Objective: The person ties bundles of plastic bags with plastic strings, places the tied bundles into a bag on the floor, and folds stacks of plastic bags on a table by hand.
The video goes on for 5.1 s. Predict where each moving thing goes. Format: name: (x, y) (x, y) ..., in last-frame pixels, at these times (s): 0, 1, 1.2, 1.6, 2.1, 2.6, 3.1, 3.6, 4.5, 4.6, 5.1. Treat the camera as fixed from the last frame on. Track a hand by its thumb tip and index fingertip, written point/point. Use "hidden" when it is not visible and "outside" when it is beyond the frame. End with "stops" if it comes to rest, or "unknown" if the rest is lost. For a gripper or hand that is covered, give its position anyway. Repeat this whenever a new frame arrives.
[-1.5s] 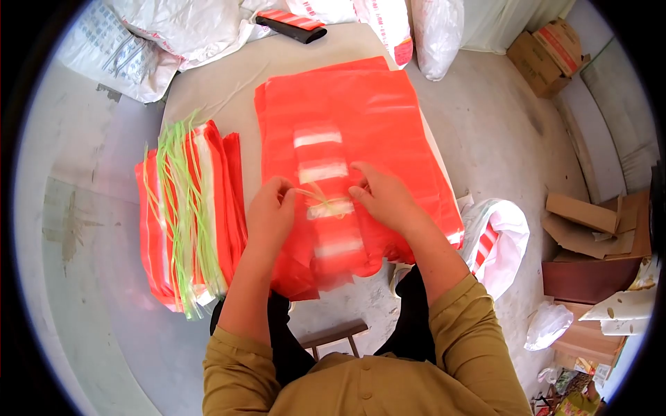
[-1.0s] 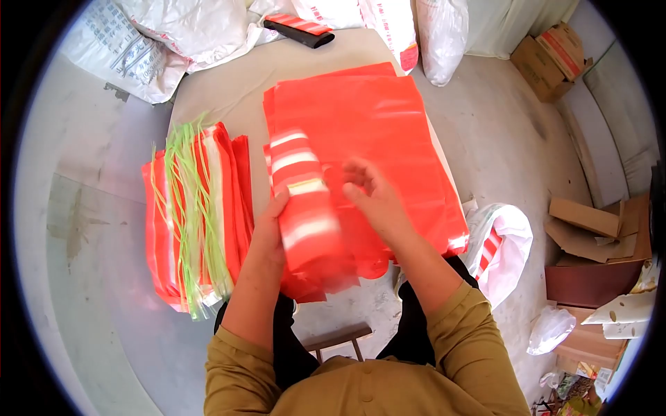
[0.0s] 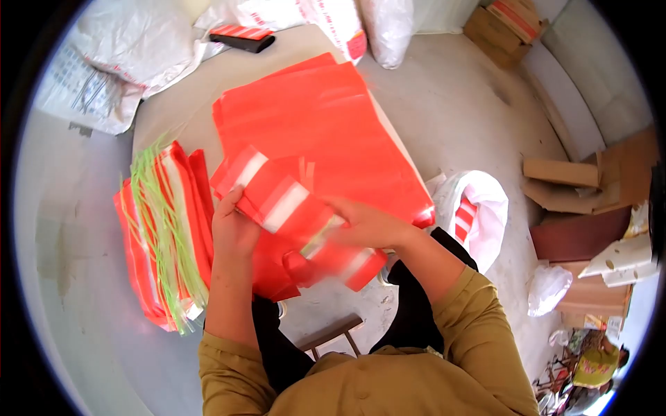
tied bundle of red and white striped bags: (300, 218) (455, 233) (456, 232) (469, 226) (466, 216) (466, 221) (458, 225) stops
batch of red plastic bags: (317, 151) (317, 151) (317, 151) (317, 151) (317, 151) (317, 151) (317, 151) (317, 151) (289, 182) (290, 180) (288, 176)
left hand: (235, 185)/(241, 167) (238, 186)/(267, 171) (245, 180)/(275, 167) (241, 182)/(271, 168) (246, 179)/(276, 165) (233, 185)/(263, 172) (220, 205)/(229, 196) (242, 251)/(238, 224) (237, 238)/(240, 217) (239, 233)/(241, 213) (232, 219)/(236, 208)
right hand: (329, 238)/(319, 198) (438, 257)/(448, 250) (441, 259)/(453, 251) (455, 224)/(460, 207) (442, 242)/(447, 227) (446, 258)/(446, 241) (458, 207)/(466, 187) (348, 243)/(323, 223) (344, 225)/(332, 217) (343, 211)/(337, 205) (350, 188)/(342, 191)

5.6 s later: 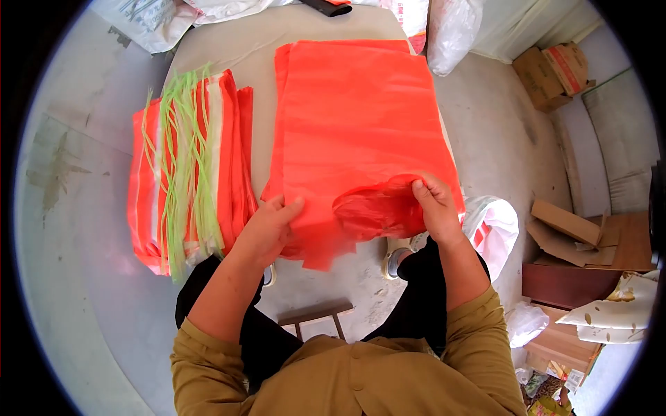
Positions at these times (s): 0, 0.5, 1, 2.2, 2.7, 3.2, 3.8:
left hand: (301, 196)/(310, 193) (309, 238)/(306, 241) (316, 221)/(319, 225) (297, 195)/(316, 180) (293, 195)/(318, 184) (291, 203)/(302, 197) (305, 199)/(320, 198)
right hand: (412, 180)/(398, 178) (391, 232)/(378, 226) (389, 237)/(378, 231) (423, 170)/(409, 171) (419, 177)/(408, 179) (412, 195)/(402, 185) (418, 201)/(416, 172)

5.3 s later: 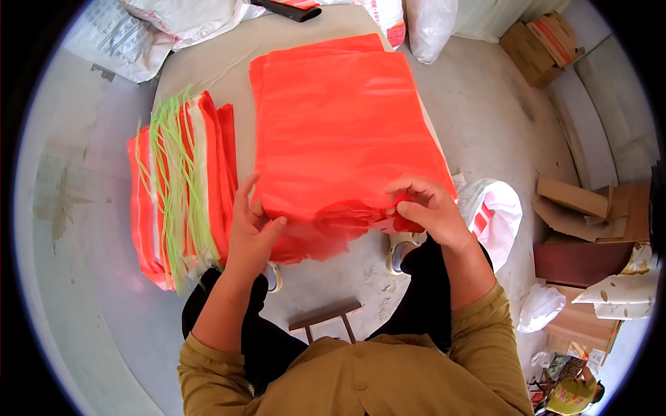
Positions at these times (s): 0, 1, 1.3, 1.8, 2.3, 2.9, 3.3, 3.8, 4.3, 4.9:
batch of red plastic bags: (341, 140) (365, 131) (360, 129) (352, 126) (353, 126) (352, 127) (351, 124) (353, 121) (353, 122) (362, 130)
left hand: (284, 217)/(268, 178) (283, 157)/(278, 157) (283, 153)/(276, 155) (278, 145)/(273, 149) (281, 143)/(273, 149) (281, 145)/(276, 148) (280, 141)/(273, 146) (279, 141)/(271, 147) (278, 153)/(271, 150) (304, 194)/(303, 188)
right hand: (398, 208)/(385, 194) (430, 197)/(432, 184) (429, 193)/(431, 172) (450, 172)/(445, 159) (482, 174)/(464, 147) (428, 205)/(434, 167) (443, 168)/(439, 154) (446, 173)/(445, 150) (435, 180)/(441, 158) (481, 186)/(475, 174)

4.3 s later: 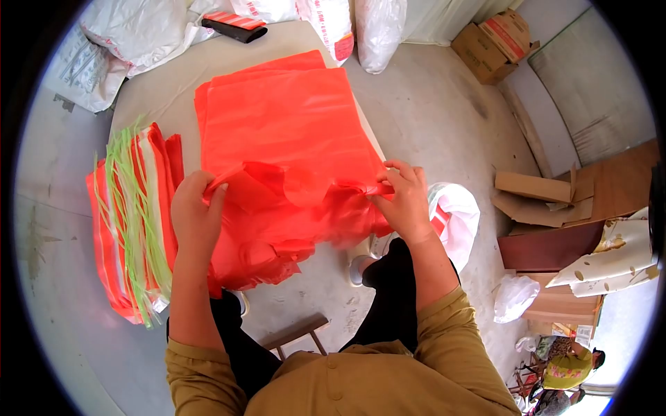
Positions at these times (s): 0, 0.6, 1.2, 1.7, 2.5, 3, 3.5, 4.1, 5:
batch of red plastic bags: (288, 146) (290, 156) (403, 116) (283, 156) (288, 170) (287, 169) (277, 177) (281, 177) (277, 168)
left hand: (219, 185)/(212, 182) (240, 226)/(237, 220) (359, 256)/(360, 243) (326, 254)/(329, 249) (210, 231)/(199, 212) (207, 208)/(199, 195) (212, 251)/(207, 251) (258, 269)/(260, 241) (285, 254)/(291, 239)
right hand: (378, 193)/(382, 171) (423, 195)/(416, 184) (292, 98)/(294, 98) (250, 194)/(234, 180) (337, 256)/(328, 246) (335, 255)/(327, 245) (349, 213)/(335, 210) (349, 238)/(330, 224) (316, 226)/(314, 218)

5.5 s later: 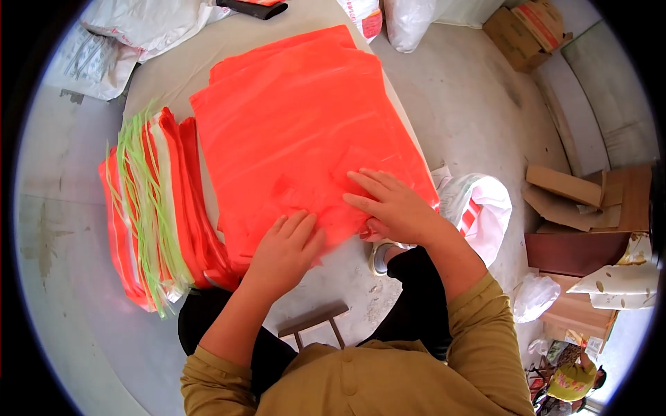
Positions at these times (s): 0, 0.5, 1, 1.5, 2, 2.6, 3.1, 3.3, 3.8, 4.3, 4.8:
batch of red plastic bags: (304, 154) (303, 152) (306, 153) (306, 142) (299, 135) (296, 135) (295, 140) (294, 144) (299, 160) stops
left hand: (310, 247)/(318, 231) (296, 244)/(305, 221) (272, 248)/(281, 230) (250, 234)/(252, 212) (255, 226)/(252, 208) (255, 225)/(253, 212) (256, 227)/(255, 217) (259, 242)/(257, 228) (276, 273)/(276, 258) (276, 269)/(275, 259) (274, 269)/(284, 254)
right hand: (370, 224)/(349, 199) (381, 210)/(365, 186) (400, 201)/(382, 191) (385, 176)/(388, 176) (370, 163)/(371, 159) (314, 185)/(303, 169) (320, 195)/(321, 184) (328, 214)/(331, 202) (373, 201)/(371, 175) (361, 218)/(341, 185) (337, 229)/(312, 208)

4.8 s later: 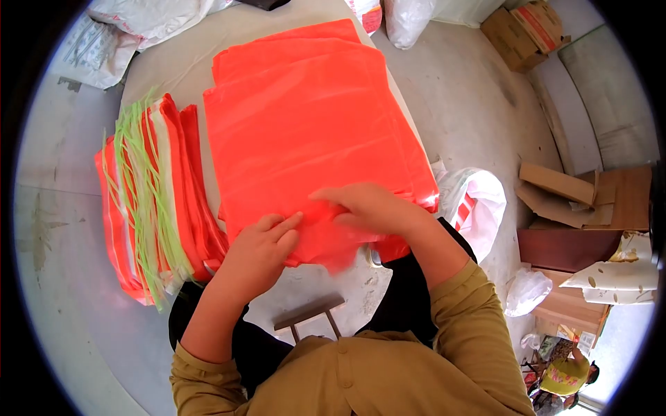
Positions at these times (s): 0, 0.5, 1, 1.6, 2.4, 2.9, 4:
batch of red plastic bags: (309, 151) (314, 148) (318, 155) (315, 157) (308, 165) (305, 162) (304, 159)
left hand: (277, 257)/(289, 242) (286, 253)/(315, 235) (279, 251)/(314, 234) (277, 253)/(308, 237) stops
right hand: (342, 217)/(317, 196) (329, 218)/(311, 199) (415, 194)/(424, 175) (406, 210)/(407, 203) (371, 234)/(369, 215) (352, 245)/(337, 233) (341, 231)/(342, 224)

